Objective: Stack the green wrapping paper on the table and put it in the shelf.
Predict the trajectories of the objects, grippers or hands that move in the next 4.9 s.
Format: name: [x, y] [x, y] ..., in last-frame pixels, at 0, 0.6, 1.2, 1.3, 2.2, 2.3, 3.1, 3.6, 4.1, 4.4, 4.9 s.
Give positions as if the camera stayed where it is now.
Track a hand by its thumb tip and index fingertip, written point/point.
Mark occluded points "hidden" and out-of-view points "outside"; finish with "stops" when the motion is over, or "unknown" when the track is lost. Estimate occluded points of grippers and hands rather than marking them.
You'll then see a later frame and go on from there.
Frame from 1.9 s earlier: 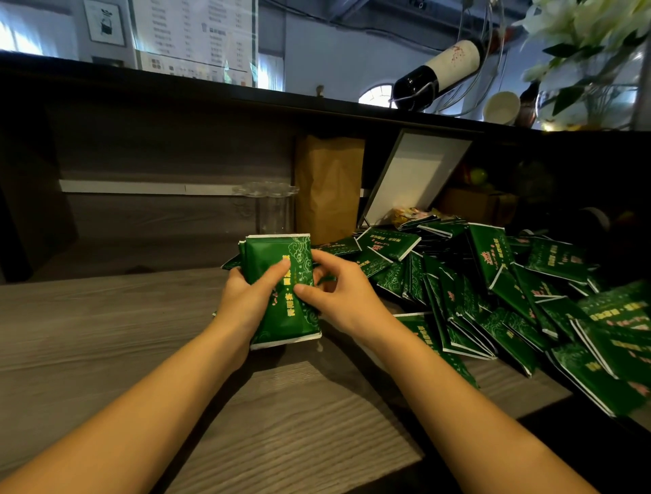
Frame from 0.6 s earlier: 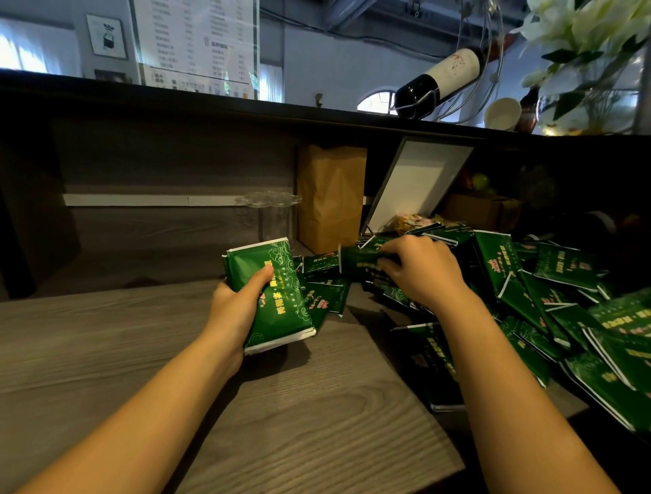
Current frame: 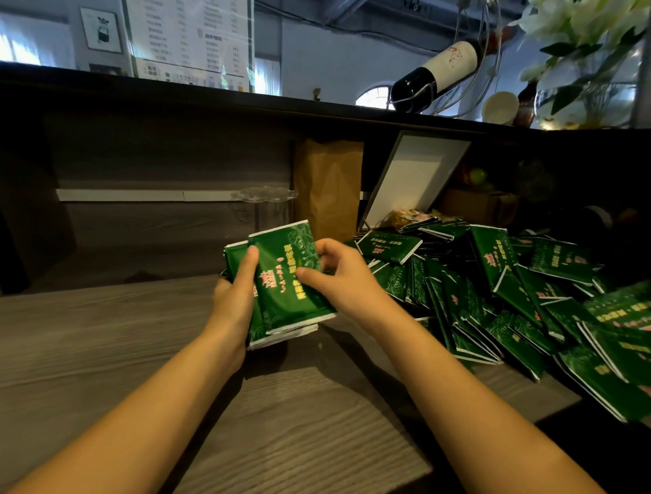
stack of green packets: [259, 304] [239, 275] [242, 280] [245, 279] [254, 295] [271, 296] [243, 282] [244, 282] [252, 292] [256, 292] [220, 272]
green packet: [291, 276] [241, 268] [244, 272] [247, 272] hidden hidden hidden hidden hidden hidden hidden
green packet: [309, 301] [309, 301] [322, 315] [326, 314] [303, 288] [298, 288] [246, 276] [247, 277] [254, 289] hidden hidden
green packet: hidden hidden [321, 280] [321, 280] hidden hidden [316, 293] [328, 307] [300, 273] [271, 284] [220, 261]
left hand: [261, 251]/[263, 267] [234, 248]/[224, 263] [239, 252]/[226, 266] [241, 253]/[229, 266] [271, 248]/[263, 265] [281, 248]/[273, 268] [229, 256]/[227, 269] [231, 255]/[223, 269] [256, 256]/[244, 267] [245, 234]/[248, 261] [219, 242]/[217, 253]
right hand: [292, 271]/[296, 261] [317, 280]/[331, 271] [321, 301]/[331, 288] [324, 302]/[334, 284] [306, 255]/[304, 245] [300, 257]/[303, 245] [308, 299]/[319, 297] [320, 309]/[334, 262] [295, 268]/[308, 225] [276, 274]/[290, 235] [275, 299]/[272, 277]

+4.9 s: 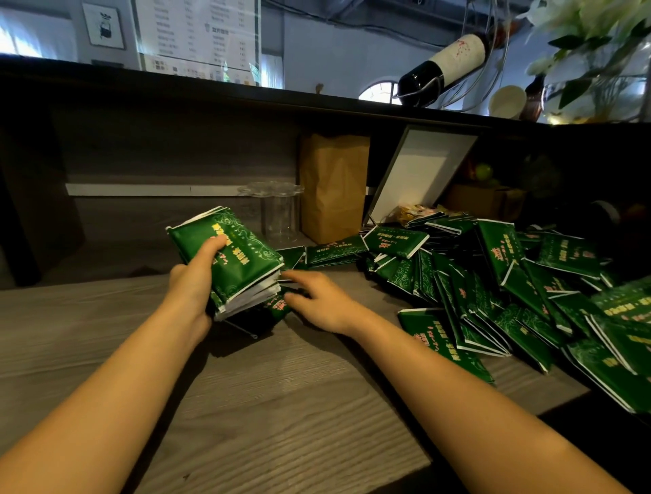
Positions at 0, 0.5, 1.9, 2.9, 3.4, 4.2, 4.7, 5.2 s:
stack of green packets: [230, 265] [228, 267] [367, 296] [344, 286] [340, 287] [337, 287] stops
green packet: [262, 316] [282, 321] [375, 293] [350, 282] hidden hidden hidden hidden
small bunch of green packets: hidden hidden [427, 281] [449, 252] [386, 255] [396, 279] [414, 269] [407, 252]
left hand: [229, 235]/[227, 247] [229, 238]/[229, 248] [379, 267]/[350, 265] [353, 259]/[319, 262] [373, 246]/[321, 260] [349, 269]/[324, 255] [349, 270]/[322, 252] [351, 269]/[317, 247]
right hand: [284, 292]/[280, 271] [287, 329]/[290, 290] [436, 269]/[439, 261] [462, 263]/[454, 238] [382, 296]/[367, 263] [388, 278]/[410, 258] [407, 276]/[416, 255] [402, 255]/[404, 239]

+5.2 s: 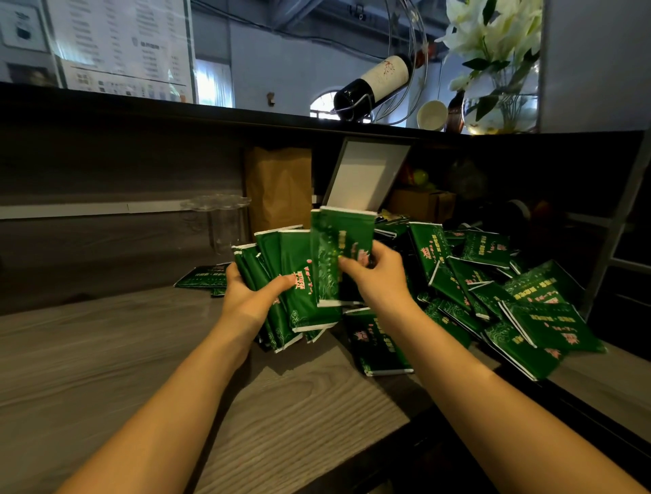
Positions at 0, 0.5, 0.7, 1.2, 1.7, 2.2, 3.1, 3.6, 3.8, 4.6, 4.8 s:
stack of green packets: [280, 290] [276, 288] [288, 282] [296, 298] [299, 309] [300, 315] [304, 312] [431, 258] [495, 263] outside outside
small bunch of green packets: [343, 257] [313, 276] [319, 272] [309, 304] hidden hidden hidden hidden hidden hidden hidden
left hand: [292, 277]/[259, 258] [290, 275]/[258, 257] [300, 271]/[272, 253] [304, 286]/[283, 258] [306, 309]/[289, 254] [311, 317]/[300, 266] [310, 296]/[302, 265] [454, 238]/[412, 239] [504, 241]/[499, 264] outside outside
right hand: [339, 259]/[339, 245] [317, 260]/[308, 245] [313, 267]/[327, 238] [293, 306]/[315, 246] [307, 264]/[302, 248] [293, 294]/[304, 257] [295, 275]/[322, 249] [430, 202]/[401, 234] [498, 245]/[474, 250] outside outside

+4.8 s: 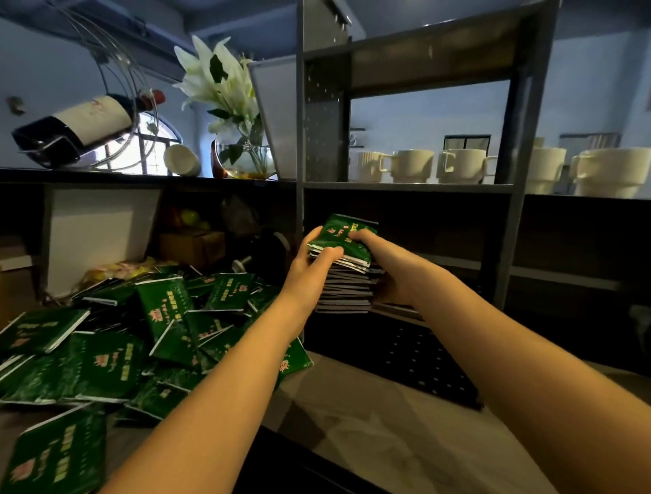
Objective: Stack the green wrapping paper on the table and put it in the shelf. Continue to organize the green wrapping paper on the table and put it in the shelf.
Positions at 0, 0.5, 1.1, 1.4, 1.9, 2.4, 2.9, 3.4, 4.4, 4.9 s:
stack of green packets: [344, 265] [339, 271] [335, 268] [330, 262] stops
stack of green packets: [56, 451] [56, 451] [56, 451] [56, 451] [56, 451] [56, 451] [56, 451] [56, 451] outside outside
small bunch of green packets: hidden hidden hidden hidden hidden hidden hidden hidden [71, 381] [87, 365]
left hand: [339, 248]/[328, 225] [338, 241]/[331, 235] [372, 296]/[303, 262] [356, 282]/[299, 252] [351, 278]/[299, 247] [342, 272]/[316, 238] [298, 288]/[297, 279] [104, 408]/[107, 398] outside outside
right hand: [344, 233]/[337, 258] [350, 227]/[358, 245] [345, 240]/[361, 241] [344, 233]/[357, 240] [345, 229]/[349, 244] [345, 236]/[349, 243] [326, 253]/[319, 252] [148, 372]/[149, 373] outside [56, 372]/[112, 355]

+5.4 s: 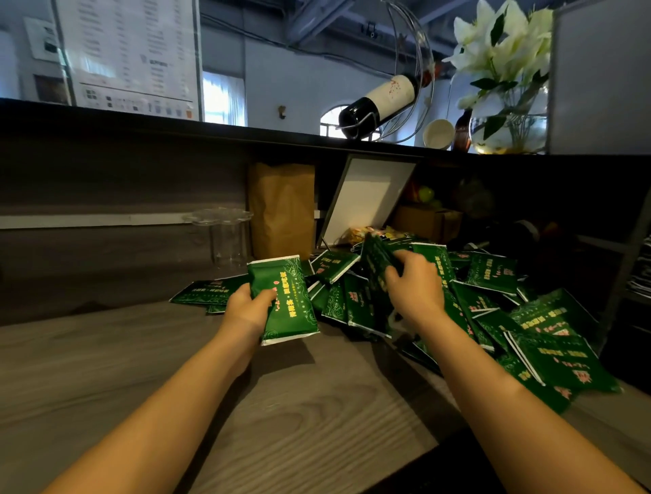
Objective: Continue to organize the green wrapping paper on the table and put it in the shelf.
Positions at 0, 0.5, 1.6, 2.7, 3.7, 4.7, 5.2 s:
stack of green packets: [283, 299] [250, 313] [264, 307] [272, 315] [255, 316] [246, 308] [253, 313]
small bunch of green packets: [380, 273] [283, 290] [280, 301] [272, 315] hidden hidden hidden
green packet: hidden [368, 304] [368, 304] [336, 301] [335, 281] [243, 304] [253, 310]
green packet: hidden hidden hidden hidden [335, 336] [335, 336] [337, 300]
left hand: [272, 290]/[278, 284] [257, 287]/[249, 280] [269, 288]/[265, 275] [275, 297]/[264, 281] [245, 294]/[243, 293] [244, 292]/[241, 290] [252, 293]/[235, 290]
right hand: [390, 266]/[385, 260] [297, 288]/[296, 280] [296, 285]/[284, 269] [332, 311]/[350, 286] [348, 268]/[342, 262] [334, 301]/[335, 290] [336, 292]/[333, 281]

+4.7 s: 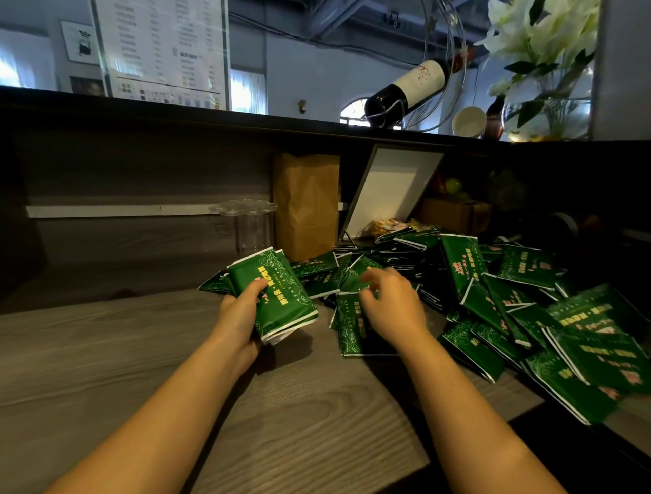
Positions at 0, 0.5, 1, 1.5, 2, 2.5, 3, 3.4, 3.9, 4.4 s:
stack of green packets: [273, 297] [279, 302] [279, 305] [271, 297] [287, 305] [301, 308] [284, 300] [282, 301] [295, 319] [311, 320]
green packet: [360, 326] [365, 291] [305, 303] [275, 294] [289, 303] hidden hidden hidden hidden hidden
green packet: hidden hidden [396, 325] [365, 316] [373, 286] [309, 302] [285, 296] [283, 296] hidden hidden
green packet: [364, 273] [364, 273] [364, 273] [364, 273] [364, 273] [364, 273] [373, 291] [375, 276] [332, 316] [317, 318]
left hand: [272, 280]/[268, 279] [279, 282]/[263, 279] [286, 268]/[269, 276] [254, 273]/[249, 277] [269, 278]/[274, 281] [285, 269]/[286, 280] [281, 275]/[270, 276] [280, 275]/[267, 276] [313, 284]/[308, 285] [316, 296]/[310, 291]
right hand: [361, 292]/[362, 281] [363, 283]/[360, 271] [309, 295]/[298, 268] [367, 322]/[374, 301] [379, 270]/[379, 273] [304, 284]/[324, 303] [377, 314]/[393, 296] [395, 267]/[404, 242] [345, 277]/[340, 259] [361, 264]/[350, 247]

